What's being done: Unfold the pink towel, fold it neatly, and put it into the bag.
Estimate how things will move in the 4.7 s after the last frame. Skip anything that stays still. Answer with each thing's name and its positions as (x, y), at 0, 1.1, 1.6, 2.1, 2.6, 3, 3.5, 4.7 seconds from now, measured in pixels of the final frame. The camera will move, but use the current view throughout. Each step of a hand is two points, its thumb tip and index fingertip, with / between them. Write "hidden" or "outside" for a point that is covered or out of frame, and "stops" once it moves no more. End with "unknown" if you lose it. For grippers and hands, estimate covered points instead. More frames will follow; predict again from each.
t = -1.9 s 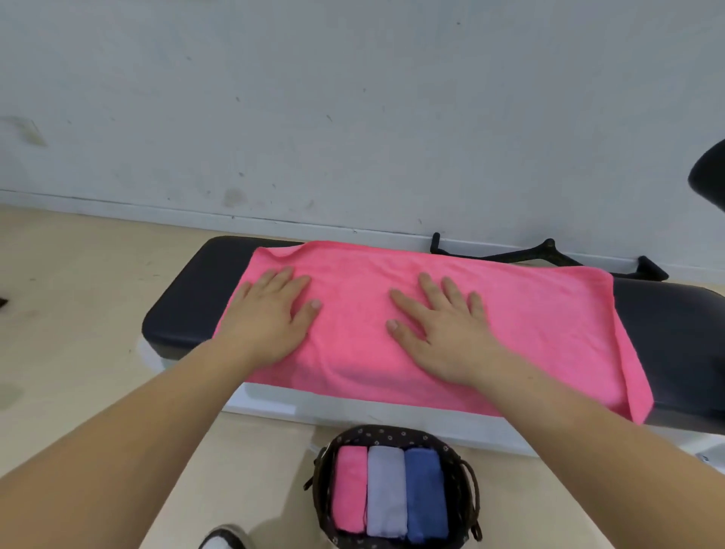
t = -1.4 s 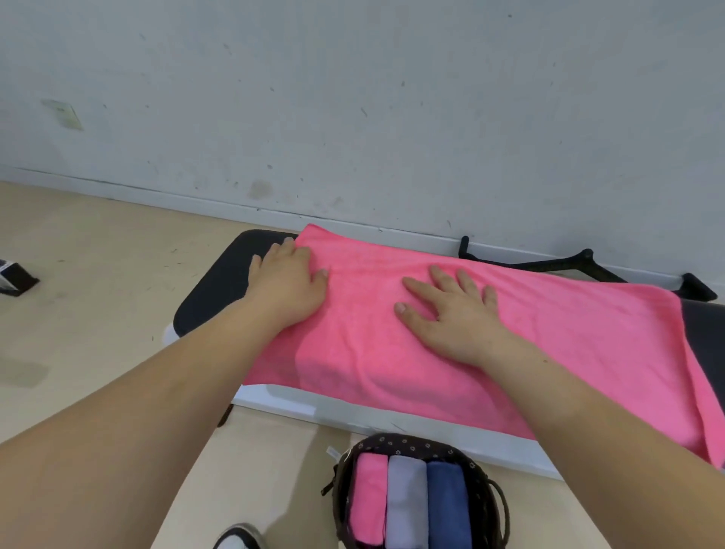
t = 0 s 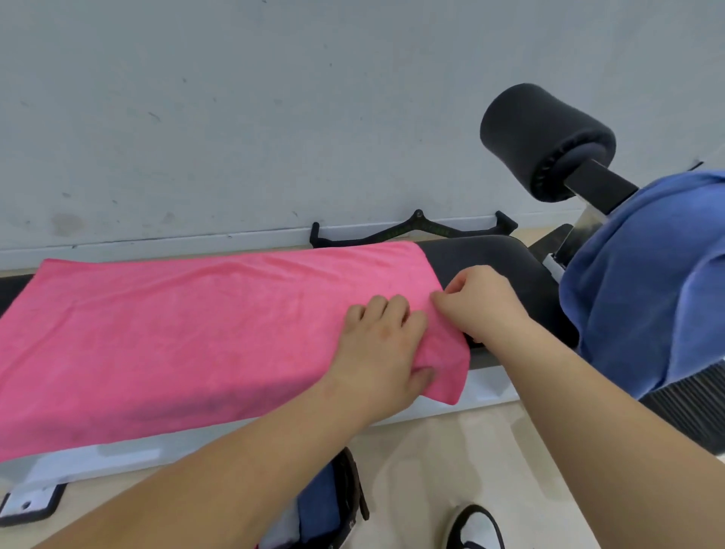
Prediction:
pink towel: (232, 334) (380, 352) (345, 346) (239, 298) (265, 301) (222, 353) (182, 387) (172, 423)
left hand: (430, 373)/(406, 339) (440, 243)/(453, 252) (380, 211)/(376, 200) (133, 223)/(147, 213) (124, 291)/(107, 275) (148, 306)/(143, 300) (166, 274)/(173, 284) (137, 321)/(167, 309)
right hand: (442, 295)/(447, 305) (498, 333)/(511, 339) (414, 329)/(451, 332) (147, 383)/(159, 377) (105, 369)/(133, 377) (183, 345)/(209, 321) (153, 253)/(143, 250) (227, 315)/(187, 323)

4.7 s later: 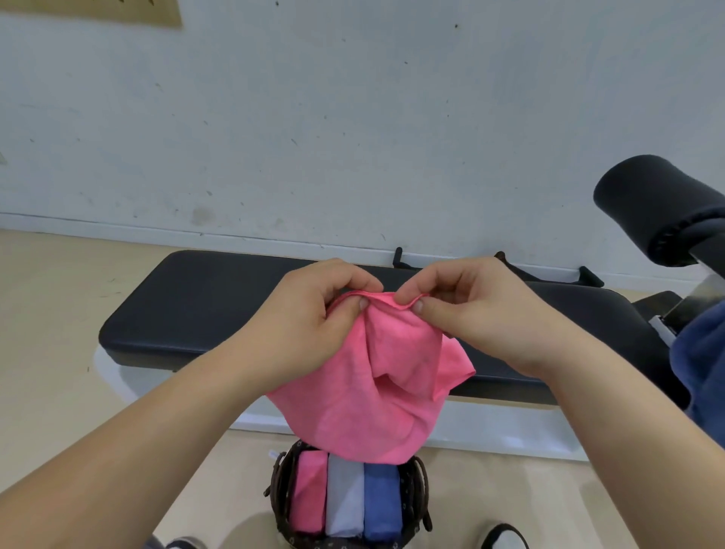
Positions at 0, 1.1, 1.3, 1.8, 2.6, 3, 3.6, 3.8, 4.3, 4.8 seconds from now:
pink towel: (374, 374) (372, 388) (378, 391) (431, 369) (399, 344) (397, 337) (385, 331) (394, 324) stops
left hand: (356, 297)/(382, 292) (362, 304)/(392, 300) (390, 330)/(382, 335) (368, 358)/(309, 358) (311, 275)/(319, 273) (319, 260)/(329, 262) (373, 317)/(362, 317) (361, 409)/(375, 351) (339, 365)/(354, 355) (300, 352)/(313, 361)
right hand: (418, 306)/(399, 305) (406, 313)/(398, 306) (422, 279)/(416, 282) (558, 266)/(549, 257) (486, 271)/(487, 261) (465, 268)/(464, 265) (383, 323)/(384, 317) (402, 386)/(408, 351) (416, 413)/(426, 368) (467, 384)/(451, 381)

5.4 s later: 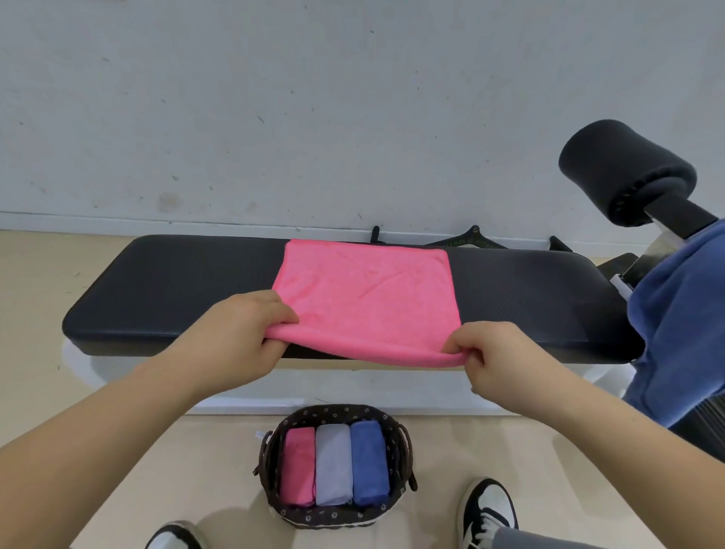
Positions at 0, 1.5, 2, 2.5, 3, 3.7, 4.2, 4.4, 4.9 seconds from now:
pink towel: (366, 301) (365, 294) (363, 293) (352, 292) (346, 285) (335, 290) (399, 317) (394, 310) (387, 303)
left hand: (274, 337)/(295, 336) (289, 258)/(276, 268) (298, 274)/(280, 252) (297, 291)/(281, 280) (291, 244)/(286, 263) (317, 226)/(308, 239) (408, 256)/(395, 258) (430, 279)/(421, 279) (368, 276)/(349, 260)
right hand: (480, 357)/(447, 366) (436, 261)/(436, 278) (435, 246)/(448, 240) (345, 305)/(349, 273) (338, 306)/(340, 278) (322, 293)/(329, 269) (424, 269)/(412, 292) (434, 257)/(420, 288) (416, 271)/(425, 288)

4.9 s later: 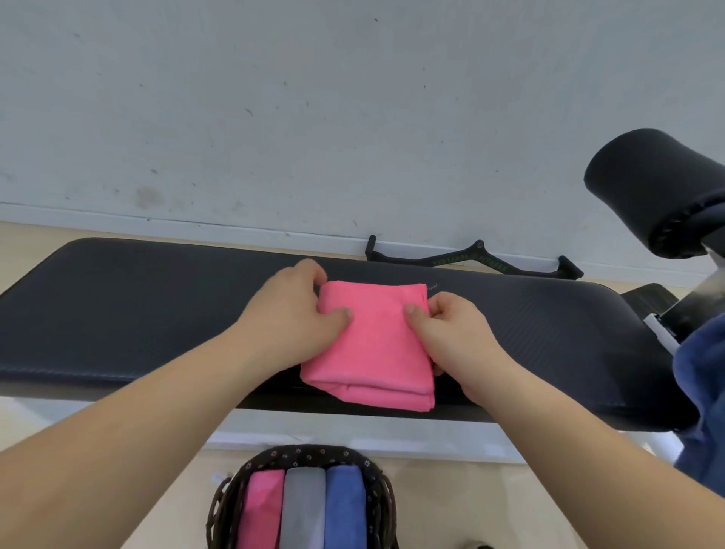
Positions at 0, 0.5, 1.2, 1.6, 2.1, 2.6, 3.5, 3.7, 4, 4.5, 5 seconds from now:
pink towel: (372, 343) (368, 348) (366, 346) (353, 352) (357, 353) (367, 349) (398, 352) (397, 307) (390, 348) (344, 464) (297, 532)
left hand: (348, 307)/(327, 285) (355, 319)/(323, 332) (344, 355)/(340, 318) (316, 356)/(318, 312) (331, 311)/(309, 331) (366, 309)/(365, 297) (397, 334)/(403, 350) (411, 362)/(434, 349) (421, 370)/(371, 340) (365, 448)/(371, 408) (314, 527)/(319, 495)
right hand: (410, 304)/(422, 325) (374, 322)/(398, 261) (370, 333)/(365, 303) (361, 342)/(363, 304) (362, 345)/(359, 308) (352, 375)/(371, 298) (428, 326)/(430, 344) (424, 316)/(433, 350) (421, 323)/(442, 351) (368, 395)/(369, 411) (303, 543)/(298, 522)

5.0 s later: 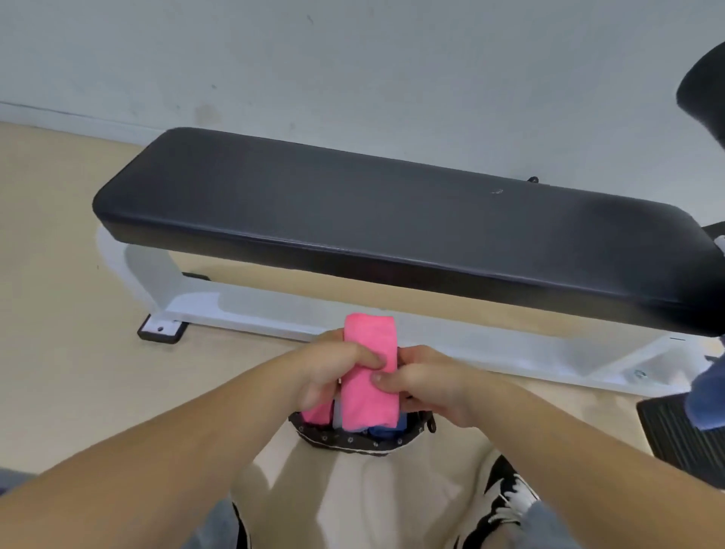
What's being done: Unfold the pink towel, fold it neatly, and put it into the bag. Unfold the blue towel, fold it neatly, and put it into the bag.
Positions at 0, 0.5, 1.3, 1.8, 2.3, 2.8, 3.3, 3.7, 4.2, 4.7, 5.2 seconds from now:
pink towel: (369, 371) (329, 379) (319, 367) (321, 366) (318, 389) stops
blue towel: (708, 394) (708, 394) (708, 394) (708, 394) (708, 394) (708, 394) outside outside (608, 217) (481, 209) (424, 254)
left hand: (384, 369)/(385, 352) (311, 358)/(319, 352) (318, 404)/(329, 358) (315, 398)/(327, 371) (407, 316)/(418, 310) (715, 264)/outside outside outside (687, 22)/(664, 61) (430, 74)/(373, 103) (300, 164)/(302, 178)
right hand: (374, 380)/(367, 369) (332, 387)/(337, 379) (330, 378)/(331, 385) (355, 371)/(357, 382) (420, 326)/(424, 329) outside outside outside outside (654, 98)/(616, 82) (621, 225)/(595, 206)

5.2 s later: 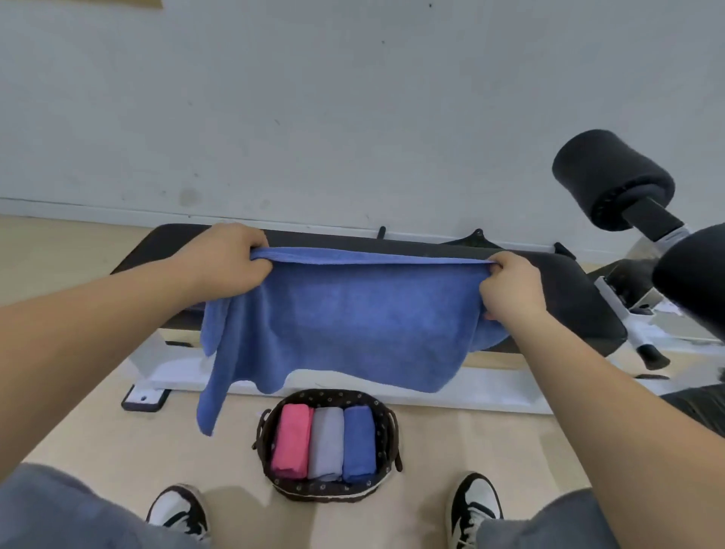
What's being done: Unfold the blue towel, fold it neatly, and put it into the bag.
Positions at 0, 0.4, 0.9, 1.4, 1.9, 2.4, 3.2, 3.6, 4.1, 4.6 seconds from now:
blue towel: (357, 317) (364, 303) (360, 320) (355, 312) (370, 304) (373, 299) (334, 295) (311, 293) (340, 304) (327, 299)
left hand: (256, 261)/(258, 271) (228, 257)/(238, 263) (237, 245)/(256, 243) (238, 240)/(240, 223) (201, 209)/(190, 199) (202, 261)/(194, 269) (338, 284)/(344, 264) (440, 323)/(438, 310) (468, 322)/(451, 308) (432, 305)/(415, 302)
right hand: (500, 282)/(483, 269) (539, 237)/(522, 216) (483, 252)/(473, 256) (398, 237)/(390, 232) (296, 268)/(310, 249) (268, 284)/(277, 258) (415, 277)/(436, 258) (499, 312)/(515, 327) (542, 298)/(556, 299) (509, 279)/(506, 284)

